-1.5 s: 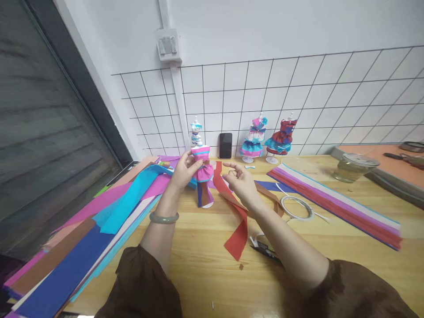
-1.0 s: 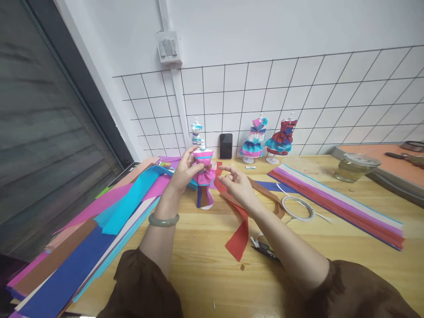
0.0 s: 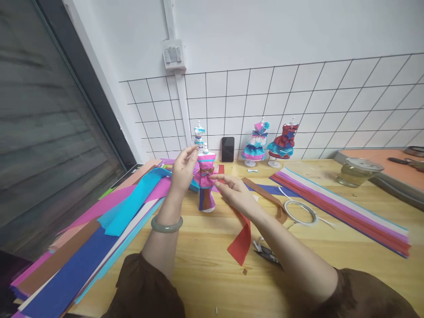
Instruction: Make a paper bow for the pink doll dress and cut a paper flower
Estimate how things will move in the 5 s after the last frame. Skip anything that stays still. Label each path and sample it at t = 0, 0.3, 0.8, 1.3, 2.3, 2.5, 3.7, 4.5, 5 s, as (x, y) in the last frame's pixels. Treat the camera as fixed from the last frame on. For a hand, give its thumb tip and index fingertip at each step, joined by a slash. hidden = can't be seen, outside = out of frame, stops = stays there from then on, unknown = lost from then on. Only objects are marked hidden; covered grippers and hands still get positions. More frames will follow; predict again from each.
left hand: (197, 152)/(199, 146) (206, 156)/(207, 151) (204, 156)/(205, 152) (204, 157)/(197, 143) (209, 172)/(202, 144) (209, 172)/(202, 145) (206, 165)/(206, 153) (205, 164)/(205, 153) (198, 158)/(198, 149)
right hand: (215, 182)/(209, 180) (214, 181)/(209, 179) (214, 184)/(207, 177) (215, 182)/(208, 177) (220, 179)/(213, 176) (220, 179)/(215, 176) (212, 189)/(212, 168) (223, 181)/(217, 170) (233, 168)/(231, 169)

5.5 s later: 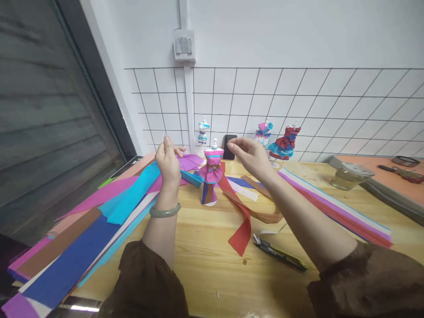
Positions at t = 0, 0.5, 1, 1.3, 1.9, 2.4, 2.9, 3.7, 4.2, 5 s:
mini mannequin in pink paper dress: (211, 174) (209, 170) (207, 166) stops
yellow-green thread snips: (278, 254) (278, 254) (278, 254) (278, 254) (278, 250) (282, 250) (284, 247) (289, 243) (288, 255) (283, 281)
left hand: (167, 140)/(178, 151) (159, 140)/(174, 155) (159, 138)/(171, 156) (160, 138)/(171, 155) (190, 138)/(196, 158) (253, 213)/(261, 214) (258, 234)/(275, 226) (269, 237)/(265, 209) (274, 242)/(268, 221) (273, 243)/(266, 221)
right hand: (230, 146)/(229, 148) (209, 144)/(212, 146) (210, 141)/(211, 141) (226, 143)/(224, 137) (288, 256)/(278, 243) (292, 261)/(279, 249) (296, 257)/(284, 248) (306, 254)/(294, 243) (300, 264)/(291, 255) (302, 290)/(291, 284)

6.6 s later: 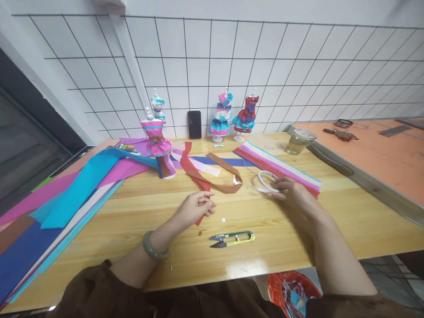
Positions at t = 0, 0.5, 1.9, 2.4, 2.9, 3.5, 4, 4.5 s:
white tape roll: (270, 182) (311, 157) hidden hidden (346, 185) (346, 185) (346, 185) hidden
stack of narrow multicolored paper strips: (277, 166) (277, 166) (277, 166) (277, 166) (281, 161) (291, 151) stops
left hand: (215, 203)/(215, 196) (204, 195)/(205, 190) (193, 187)/(195, 197) (191, 184)/(193, 194) (192, 185)/(193, 196) (199, 191)/(195, 200) (198, 198)/(200, 202) (200, 188)/(196, 191)
right hand: (268, 193)/(272, 193) (295, 172)/(293, 174) unknown

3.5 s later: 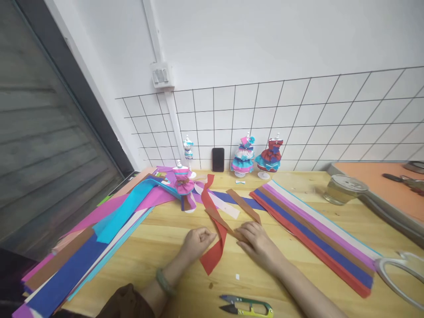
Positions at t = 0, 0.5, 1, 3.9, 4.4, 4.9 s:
brown paper strip: (244, 235) (247, 232) (246, 243) (249, 250) stops
right hand: (241, 241)/(237, 233) (251, 234)/(245, 233) (248, 246)/(242, 245) (248, 241)/(244, 238) stops

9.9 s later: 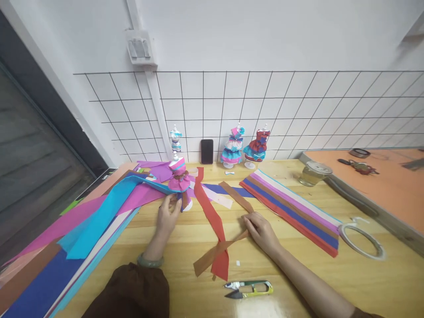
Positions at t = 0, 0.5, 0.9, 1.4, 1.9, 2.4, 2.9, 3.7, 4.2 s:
brown paper strip: (246, 232) (244, 233) (255, 223) (247, 230) (243, 236) (246, 237) (259, 224) (254, 227) (253, 227)
left hand: (179, 201)/(177, 196) (195, 215)/(199, 208) (200, 219)/(202, 216) (211, 230)/(216, 219) (213, 233)/(218, 219) (210, 226)/(214, 228) (207, 220)/(208, 223) (207, 220)/(206, 228) (206, 221)/(203, 232)
right hand: (246, 220)/(241, 221) (244, 228)/(243, 233) (256, 219)/(262, 233) (249, 223)/(255, 235) (246, 231)/(251, 240) (246, 229)/(252, 239) (261, 216)/(268, 231) (257, 217)/(265, 232) (257, 219)/(265, 232)

